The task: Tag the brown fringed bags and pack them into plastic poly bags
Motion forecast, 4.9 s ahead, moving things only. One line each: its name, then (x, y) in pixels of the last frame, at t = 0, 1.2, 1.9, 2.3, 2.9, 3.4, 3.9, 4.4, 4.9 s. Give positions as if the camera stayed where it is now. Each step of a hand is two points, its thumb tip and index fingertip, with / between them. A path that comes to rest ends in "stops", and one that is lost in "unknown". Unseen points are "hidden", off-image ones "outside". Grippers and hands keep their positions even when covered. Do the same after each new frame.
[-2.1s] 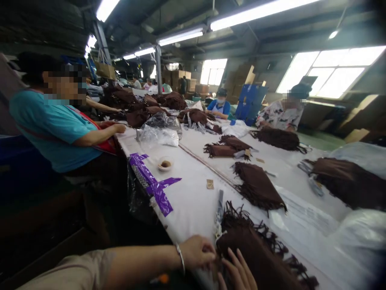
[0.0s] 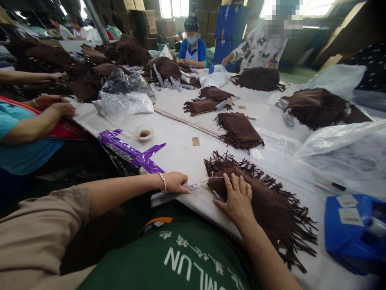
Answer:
brown fringed bag with tag: (256, 203) (261, 203) (255, 193) (252, 192) (250, 192) (250, 196) (256, 199) (262, 201) (263, 201)
left hand: (191, 192)/(185, 187) (229, 200)/(229, 212) (212, 177)/(218, 188) (214, 176)/(221, 186) (211, 167)/(223, 172) (217, 168)/(226, 172) (222, 162)/(229, 165) (245, 199)/(253, 187) (255, 235)/(275, 224)
right hand: (219, 198)/(227, 176) (222, 203)/(229, 180) (238, 201)/(230, 180) (236, 194)/(231, 175) (244, 215)/(232, 188) (244, 216)/(231, 188) (240, 216)/(230, 190) (254, 215)/(254, 198) (338, 281)/(311, 262)

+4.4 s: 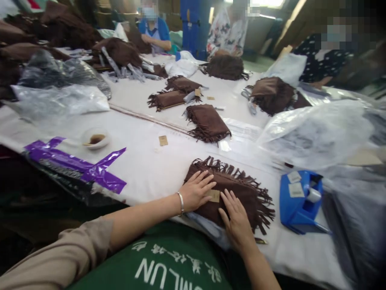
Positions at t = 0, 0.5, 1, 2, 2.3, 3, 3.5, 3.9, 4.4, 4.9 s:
brown fringed bag with tag: (226, 197) (228, 196) (232, 197) (228, 197) (220, 198) (224, 192) (222, 200) (218, 206) (210, 199) (210, 201)
left hand: (212, 198)/(219, 184) (223, 231)/(240, 215) (224, 223)/(242, 216) (212, 183)/(212, 190) (192, 157)/(192, 165) (227, 167)/(229, 174) (207, 210)/(217, 207) (207, 218)/(211, 218) (191, 165)/(196, 164) (197, 170)/(203, 168)
right hand: (222, 211)/(221, 194) (287, 254)/(269, 241) (288, 232)/(256, 207) (279, 224)/(262, 208) (272, 199)/(258, 199) (243, 183)/(234, 178) (244, 223)/(232, 212) (210, 167)/(206, 156) (202, 166)/(198, 164) (197, 179)/(194, 177)

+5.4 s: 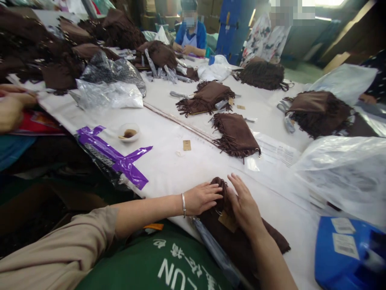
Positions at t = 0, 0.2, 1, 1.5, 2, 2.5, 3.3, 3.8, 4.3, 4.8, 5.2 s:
brown fringed bag with tag: (238, 232) (225, 219) (246, 232) (260, 240) (267, 240) (280, 262) stops
translucent poly bag: hidden hidden hidden (287, 167) (284, 160) (286, 175) (301, 194) (312, 205) (306, 203) (311, 202) (321, 201)
left hand: (217, 205)/(224, 200) (203, 201)/(207, 200) (151, 135)/(144, 129) (262, 179)/(260, 180) (264, 169)/(257, 169) (274, 198)/(268, 196) (287, 212)/(276, 208) (296, 225)/(277, 215) (292, 219)/(276, 217) (290, 221)/(272, 213) (287, 196)/(281, 194)
right hand: (231, 195)/(229, 181) (213, 205)/(213, 188) (214, 202)/(214, 187) (215, 203)/(217, 188) (220, 202)/(220, 187) (290, 193)/(275, 194) (290, 208)/(278, 204) (294, 214)/(284, 211) (296, 218)/(289, 216) (295, 217)/(287, 214) (294, 222)/(282, 220)

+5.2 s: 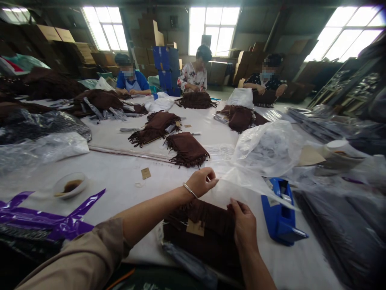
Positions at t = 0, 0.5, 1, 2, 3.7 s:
brown fringed bag with tag: (202, 234) (202, 234) (202, 234) (196, 231) (178, 223)
translucent poly bag: (238, 177) (234, 189) (223, 185) (209, 186) (197, 212)
left hand: (218, 184)/(214, 184) (220, 194)/(220, 194) (179, 183)/(182, 179) (175, 192)/(179, 196) (136, 210)/(144, 189)
right hand: (229, 201)/(227, 203) (240, 205)/(232, 195) (264, 221)/(270, 208) (239, 233)/(239, 232) (264, 259)/(256, 236)

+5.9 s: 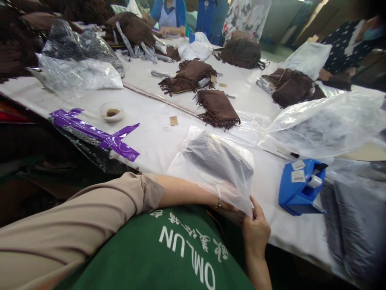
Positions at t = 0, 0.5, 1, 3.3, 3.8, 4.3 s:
translucent poly bag: (212, 169) (211, 170) (213, 171) (215, 150) (215, 150) (213, 164)
small white desiccant packet: hidden hidden hidden hidden (300, 127) (270, 139)
right hand: (249, 210)/(253, 198) (242, 214)/(252, 204) (244, 216)/(256, 205) (287, 128)/(289, 126) (309, 123)/(304, 128) (278, 134)/(269, 135)

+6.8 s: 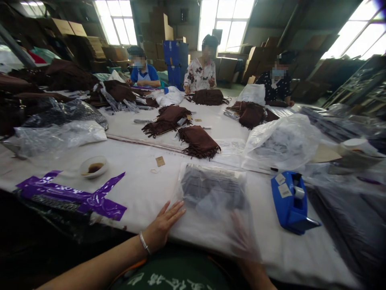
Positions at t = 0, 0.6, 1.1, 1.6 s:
translucent poly bag: (211, 209) (212, 205) (210, 197) (211, 203)
left hand: (164, 228)/(186, 211) (169, 223)/(187, 215) (174, 224)/(187, 213) (170, 228)/(188, 216)

